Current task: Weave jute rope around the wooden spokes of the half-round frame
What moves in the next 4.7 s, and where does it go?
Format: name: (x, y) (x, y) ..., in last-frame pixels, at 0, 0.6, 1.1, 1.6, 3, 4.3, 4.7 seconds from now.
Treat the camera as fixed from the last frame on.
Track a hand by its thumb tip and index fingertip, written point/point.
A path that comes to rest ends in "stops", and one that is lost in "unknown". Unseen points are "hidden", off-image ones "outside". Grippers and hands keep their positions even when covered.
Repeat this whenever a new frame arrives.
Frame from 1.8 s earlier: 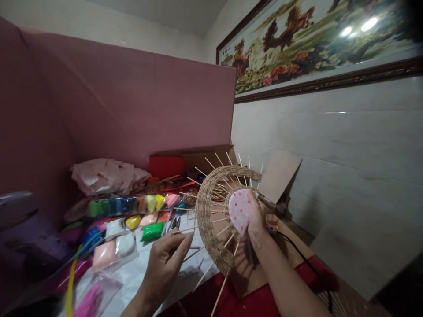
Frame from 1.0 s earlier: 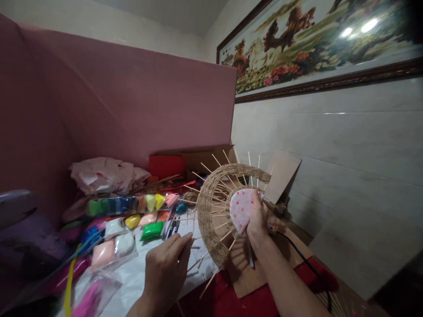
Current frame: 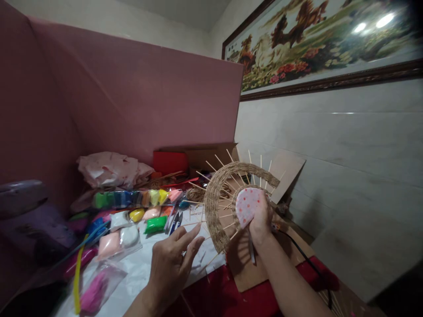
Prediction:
half-round woven frame with wooden spokes and pink dotted center: (235, 201) (238, 199) (242, 195) (241, 194) (234, 183) (228, 188) (229, 192)
jute rope strand: (202, 219) (207, 225) (204, 225) (204, 234) (189, 286) (187, 289) (177, 284)
left hand: (198, 239)/(203, 226) (188, 232)/(207, 234) (201, 240)/(206, 245) (201, 245)/(205, 237) (192, 227)/(195, 234) (192, 226)/(193, 229) (176, 221)/(176, 224)
right hand: (263, 191)/(254, 194) (263, 193)/(252, 193) (272, 193)/(261, 195) (272, 194)/(261, 196) (267, 190)/(257, 189) (235, 191)/(234, 191) (235, 193)/(235, 191)

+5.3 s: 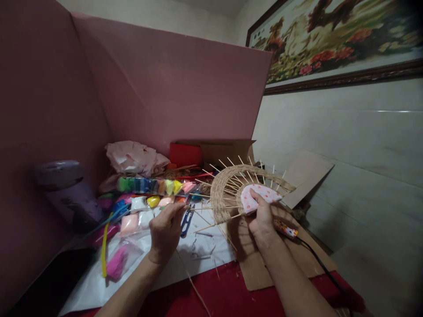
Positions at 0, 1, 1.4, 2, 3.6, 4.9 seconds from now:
half-round woven frame with wooden spokes and pink dotted center: (243, 190) (235, 189) (240, 188) (241, 188) (226, 195) (225, 196)
jute rope strand: (187, 271) (185, 284) (188, 281) (190, 282) (191, 208) (187, 202)
left hand: (185, 209)/(187, 208) (207, 222)/(206, 224) (207, 222)/(208, 218) (203, 220)/(204, 233) (193, 211)/(192, 211) (184, 210)/(185, 207)
right hand: (249, 191)/(250, 189) (243, 192)/(243, 189) (245, 192)/(244, 190) (247, 192)/(246, 191) (236, 194)/(235, 194) (233, 196)/(232, 195)

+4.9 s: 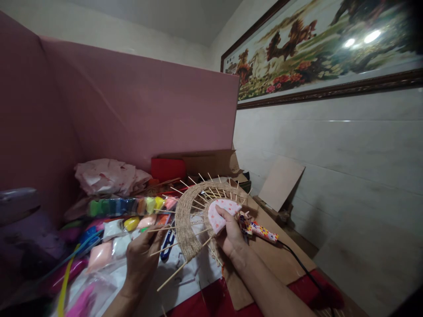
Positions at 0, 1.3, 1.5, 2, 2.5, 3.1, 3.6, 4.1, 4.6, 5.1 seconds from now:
half-round woven frame with wooden spokes and pink dotted center: (208, 209) (209, 215) (210, 215) (205, 219) (204, 220) (205, 225) (200, 231) (201, 231) (202, 233) (202, 236)
jute rope strand: (169, 220) (159, 287) (162, 290) (168, 293) (164, 290) (162, 292) (165, 305) (172, 293) (169, 291) (166, 291)
left hand: (165, 230)/(166, 226) (157, 223)/(159, 221) (157, 223)/(159, 221) (160, 225)/(163, 227) (155, 224)/(157, 222) (152, 224)/(156, 223) (167, 230)/(161, 231) (165, 227)/(165, 228) (158, 227)/(157, 222) (149, 222)/(149, 218)
right hand: (216, 209)/(215, 207) (216, 211)/(216, 207) (216, 211)/(216, 207) (212, 214)/(211, 210) (212, 217)/(211, 212) (213, 220)/(209, 214) (209, 224)/(203, 218) (209, 224)/(205, 219) (209, 226)/(201, 225) (210, 229)/(201, 226)

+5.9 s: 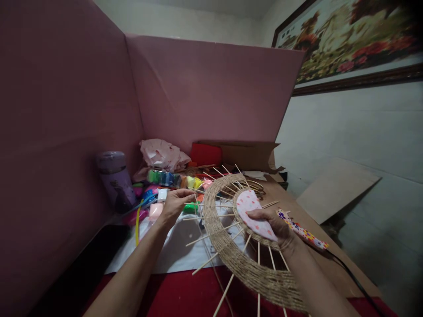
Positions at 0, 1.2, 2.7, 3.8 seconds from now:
half-round woven frame with wooden spokes and pink dotted center: (238, 220) (248, 187) (218, 201) (199, 211)
jute rope strand: (206, 248) (235, 262) (229, 276) (239, 204)
left hand: (198, 196)/(198, 194) (240, 244)/(241, 240) (192, 191)/(197, 187) (183, 196)/(189, 194)
right hand: (249, 217)/(240, 215) (257, 193)/(249, 188) (238, 201)/(233, 198) (244, 203)/(239, 203)

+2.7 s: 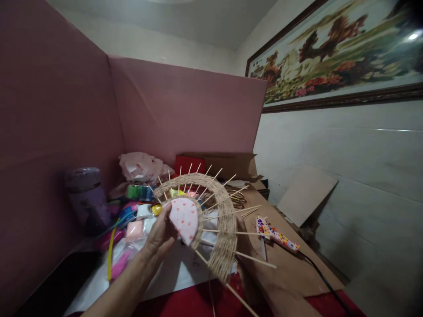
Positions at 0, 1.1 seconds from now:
half-round woven frame with wooden spokes and pink dotted center: (200, 214) (182, 227)
jute rope strand: (211, 295) (220, 215)
left hand: (174, 205)/(180, 201) (165, 212)/(171, 210)

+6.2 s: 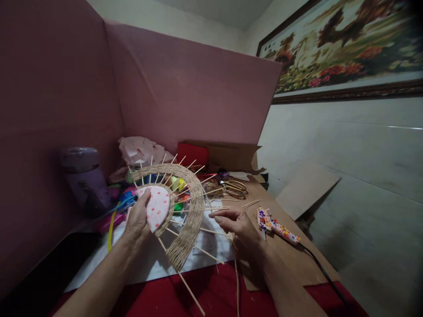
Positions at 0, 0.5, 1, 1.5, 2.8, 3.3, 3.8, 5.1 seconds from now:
half-round woven frame with wooden spokes and pink dotted center: hidden (173, 199) (175, 198) (171, 189) (176, 179) (175, 179) (178, 183) (185, 177)
jute rope strand: (236, 264) (236, 265) (236, 265) (241, 260) (245, 274) (244, 280) (244, 288) (245, 286)
right hand: (216, 218)/(210, 216) (214, 222)/(208, 220) (213, 223)/(208, 219) (217, 216)/(212, 213) (225, 221)/(210, 214) (212, 226)/(205, 223) (207, 235)/(202, 233) (210, 225)/(218, 236)

